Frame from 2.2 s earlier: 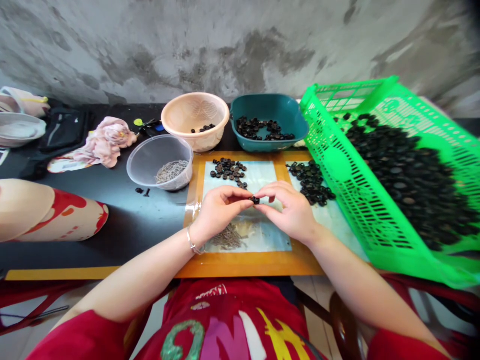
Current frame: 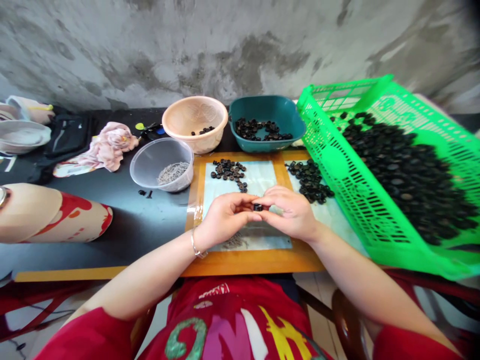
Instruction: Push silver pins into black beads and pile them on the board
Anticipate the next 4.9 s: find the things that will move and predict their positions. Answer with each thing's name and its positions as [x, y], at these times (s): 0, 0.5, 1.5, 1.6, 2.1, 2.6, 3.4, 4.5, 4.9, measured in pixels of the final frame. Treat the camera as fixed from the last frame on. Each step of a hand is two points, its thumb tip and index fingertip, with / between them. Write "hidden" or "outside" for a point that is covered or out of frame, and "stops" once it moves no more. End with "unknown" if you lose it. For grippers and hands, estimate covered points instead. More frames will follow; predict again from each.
left hand: [265, 218]/[264, 203] [266, 217]/[264, 205] [244, 204]/[248, 196] [245, 205]/[248, 197] [243, 197]/[248, 192] [246, 200]/[251, 196] [246, 202]/[251, 199] [249, 200]/[250, 195] [247, 200]/[249, 195]
right hand: [258, 210]/[253, 206] [258, 210]/[254, 206] [249, 232]/[247, 237] [248, 233]/[248, 237] [258, 203]/[256, 204] [254, 200]/[252, 196] [256, 202]/[252, 193] [286, 171]/[288, 168] [288, 175]/[289, 173]

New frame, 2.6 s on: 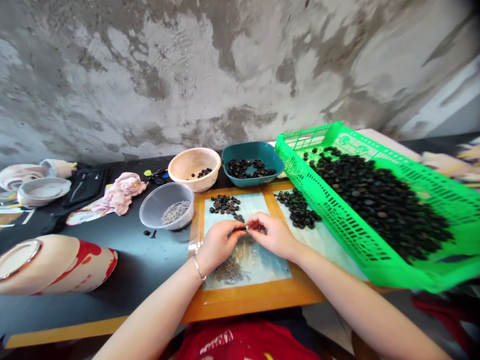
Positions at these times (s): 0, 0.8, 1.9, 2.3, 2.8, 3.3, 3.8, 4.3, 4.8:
black bead: hidden hidden [284, 200] [284, 203] [252, 225] [249, 227] [249, 229] [250, 238] [248, 233]
right hand: [250, 231]/[247, 227] [252, 232]/[247, 225] [275, 201]/[277, 199] [278, 205]/[278, 203] [253, 229]/[250, 218] [251, 230]/[246, 225] [250, 232]/[247, 228] [250, 243]/[251, 236] [249, 237]/[249, 231]

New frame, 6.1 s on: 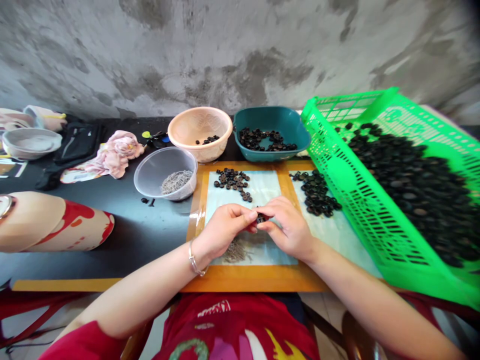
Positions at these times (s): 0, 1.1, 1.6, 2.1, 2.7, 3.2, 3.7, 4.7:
small black bead: hidden hidden hidden hidden [241, 201] [241, 204] [253, 211] hidden
left hand: [262, 213]/[258, 225] [269, 232]/[267, 207] [232, 197]/[237, 187] [237, 204]/[242, 196] [244, 204]/[247, 200] [244, 208]/[247, 201] [254, 216]/[255, 208] [254, 213]/[252, 206]
right hand: [260, 227]/[251, 214] [263, 229]/[255, 216] [289, 191]/[283, 188] [239, 238]/[240, 241] [248, 233]/[243, 234] [248, 231]/[248, 233] [257, 208]/[258, 211] [301, 186]/[300, 180]

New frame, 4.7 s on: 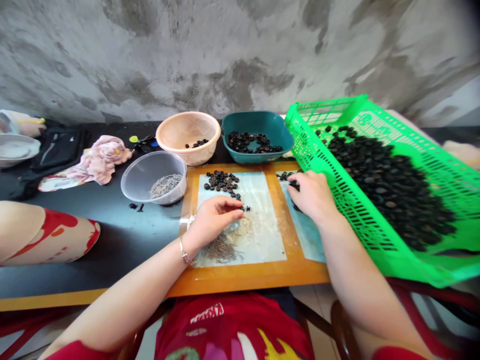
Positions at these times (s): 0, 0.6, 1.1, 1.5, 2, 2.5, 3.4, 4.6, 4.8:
black bead: [295, 185] [250, 206] [246, 209] [247, 210] [248, 216] [246, 218] [248, 219] [345, 156] hidden
left hand: [243, 212]/[241, 206] [243, 210]/[242, 205] [244, 213]/[243, 207] [244, 214]/[243, 208] [245, 216]/[245, 211] [246, 214]/[245, 214] [249, 214]/[247, 213] [234, 198]/[231, 186] [227, 201]/[230, 190]
right hand: [287, 185]/[286, 180] [250, 211]/[243, 201] [247, 213]/[245, 206] [247, 214]/[247, 208] [244, 222]/[249, 215] [244, 222]/[248, 216] [244, 225]/[236, 215] [345, 160]/[326, 157] [271, 191]/[265, 185]

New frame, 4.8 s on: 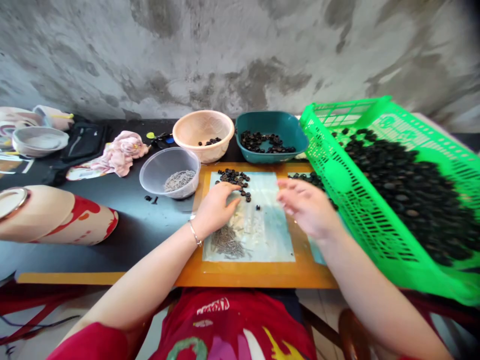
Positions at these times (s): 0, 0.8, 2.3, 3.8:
silver pin: hidden [265, 204] [258, 207] [255, 204]
left hand: [239, 198]/[242, 188] [247, 202]/[250, 202] [259, 214]/[255, 210] [256, 207]/[253, 200]
right hand: [285, 190]/[279, 185] [266, 208]/[260, 202] [259, 206]/[263, 210] [288, 184]/[287, 182]

